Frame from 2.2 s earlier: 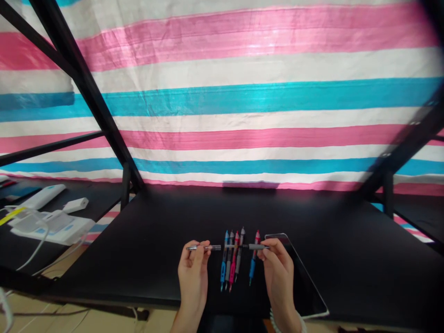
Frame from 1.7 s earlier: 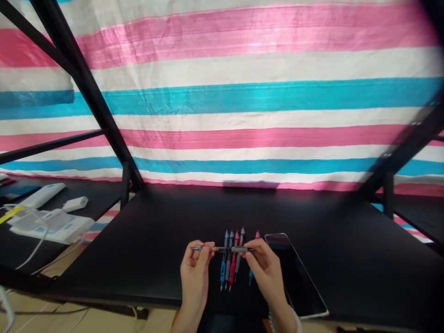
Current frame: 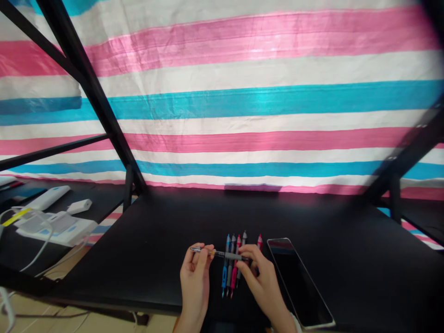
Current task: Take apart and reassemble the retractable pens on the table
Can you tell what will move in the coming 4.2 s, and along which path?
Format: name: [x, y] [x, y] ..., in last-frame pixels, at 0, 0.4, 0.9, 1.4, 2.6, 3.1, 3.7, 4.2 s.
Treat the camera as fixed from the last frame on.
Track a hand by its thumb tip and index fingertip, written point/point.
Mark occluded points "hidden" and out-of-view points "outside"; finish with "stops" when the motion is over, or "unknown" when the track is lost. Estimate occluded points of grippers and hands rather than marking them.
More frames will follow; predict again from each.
grey retractable pen: [221, 254] [222, 258] [218, 257] [196, 261] [181, 259] [177, 255] [173, 259] [164, 258]
left hand: [206, 249]/[203, 247] [207, 252]/[204, 247] [204, 251]/[203, 247] [188, 240]/[182, 229] [180, 234]/[177, 228] [177, 233]/[176, 225] [173, 236]/[175, 231] [219, 270]/[230, 270]
right hand: [238, 259]/[238, 262] [242, 255]/[244, 275] [237, 261]/[239, 275] [237, 265]/[236, 273] [236, 266]/[235, 275] [235, 266]/[236, 277] [240, 261]/[239, 273] [256, 253]/[252, 262]

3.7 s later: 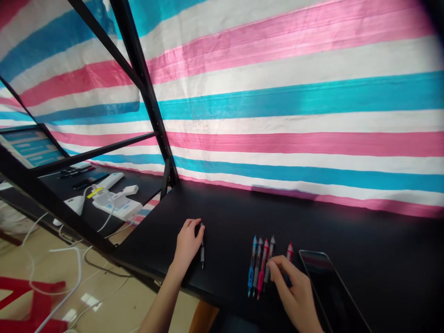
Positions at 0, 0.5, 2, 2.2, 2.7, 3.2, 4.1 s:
blue retractable pen: [252, 265] [252, 265] [248, 248] [249, 249] [246, 249] [245, 255] [245, 250]
left hand: [202, 225]/[203, 221] [245, 266]/[257, 269] [248, 243]/[244, 240] [250, 245]/[243, 242] [247, 246]/[243, 243] [249, 250]/[247, 257] [240, 243]/[234, 242]
right hand: [269, 263]/[267, 274] [288, 259]/[282, 267] [271, 257]/[265, 263] [274, 258]/[267, 263] [269, 259]/[260, 246] [264, 261]/[252, 260] [271, 258]/[264, 262]

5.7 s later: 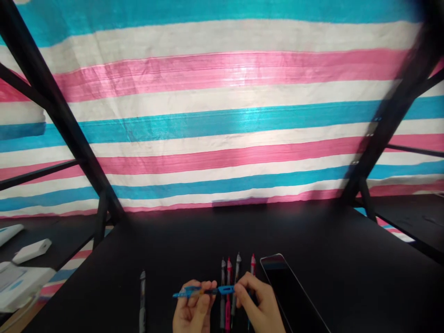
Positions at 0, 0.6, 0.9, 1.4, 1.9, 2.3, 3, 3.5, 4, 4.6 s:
blue retractable pen: [207, 291] [207, 288] [208, 287] [208, 289] [207, 290] [210, 289] [218, 290] [217, 289] [209, 289] [208, 288]
right hand: [234, 281]/[237, 302] [237, 282]/[237, 295] [237, 284]/[238, 298] [237, 285]/[239, 302] [237, 285]/[236, 298] [243, 285]/[244, 289] [260, 282]/[263, 290] [255, 282]/[257, 290] [238, 287]/[235, 289] [234, 290]/[230, 287]

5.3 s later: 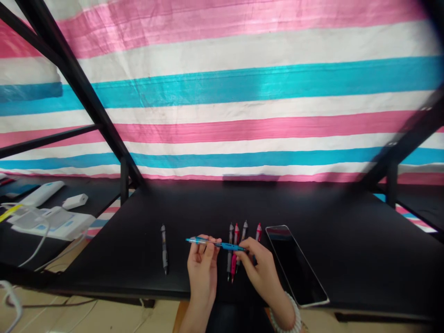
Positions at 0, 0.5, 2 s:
blue retractable pen: [216, 244] [215, 246] [193, 247]
left hand: [212, 243]/[205, 238] [212, 245]/[208, 238] [192, 235]/[181, 217]
right hand: [238, 250]/[237, 254] [237, 252]/[243, 271] [239, 257]/[241, 276]

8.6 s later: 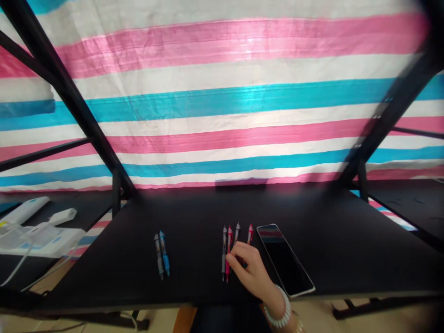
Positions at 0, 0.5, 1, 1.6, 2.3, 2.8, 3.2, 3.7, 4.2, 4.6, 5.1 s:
grey retractable pen: [224, 253] [224, 253] [224, 253] [224, 253] [224, 253] [213, 251] [222, 237] [215, 246] stops
right hand: [228, 253]/[237, 271] [228, 254]/[237, 271] [241, 242]/[243, 261] [242, 240]/[244, 260] [243, 240]/[244, 259] [239, 243]/[239, 259] [240, 242]/[240, 261] [236, 242]/[235, 258] [236, 244]/[233, 253] [240, 239]/[239, 254] [241, 240]/[240, 254]

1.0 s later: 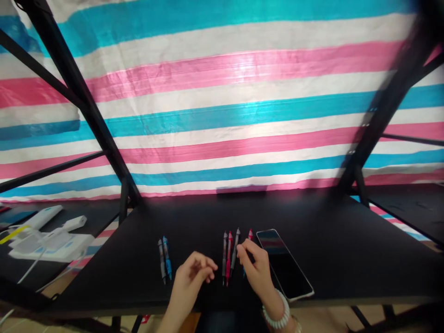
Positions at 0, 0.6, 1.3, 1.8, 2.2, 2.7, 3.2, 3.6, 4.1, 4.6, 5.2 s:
grey retractable pen: [225, 258] [225, 258] [225, 258] [213, 254] [221, 239] [215, 249] [213, 248] [215, 248] stops
left hand: [210, 267]/[204, 277] [195, 289]/[198, 304] [212, 260]/[228, 259] [208, 251]/[220, 253] [215, 242]/[212, 230] [211, 249]/[209, 247] [208, 246]/[206, 246] stops
right hand: [240, 244]/[242, 264] [241, 243]/[243, 263] [242, 243]/[243, 262] [238, 246]/[239, 263] [239, 245]/[239, 264] [235, 246]/[235, 262] [235, 247]/[233, 257] [239, 242]/[238, 258] [240, 244]/[240, 257] [238, 244]/[239, 259] [242, 250]/[241, 250]

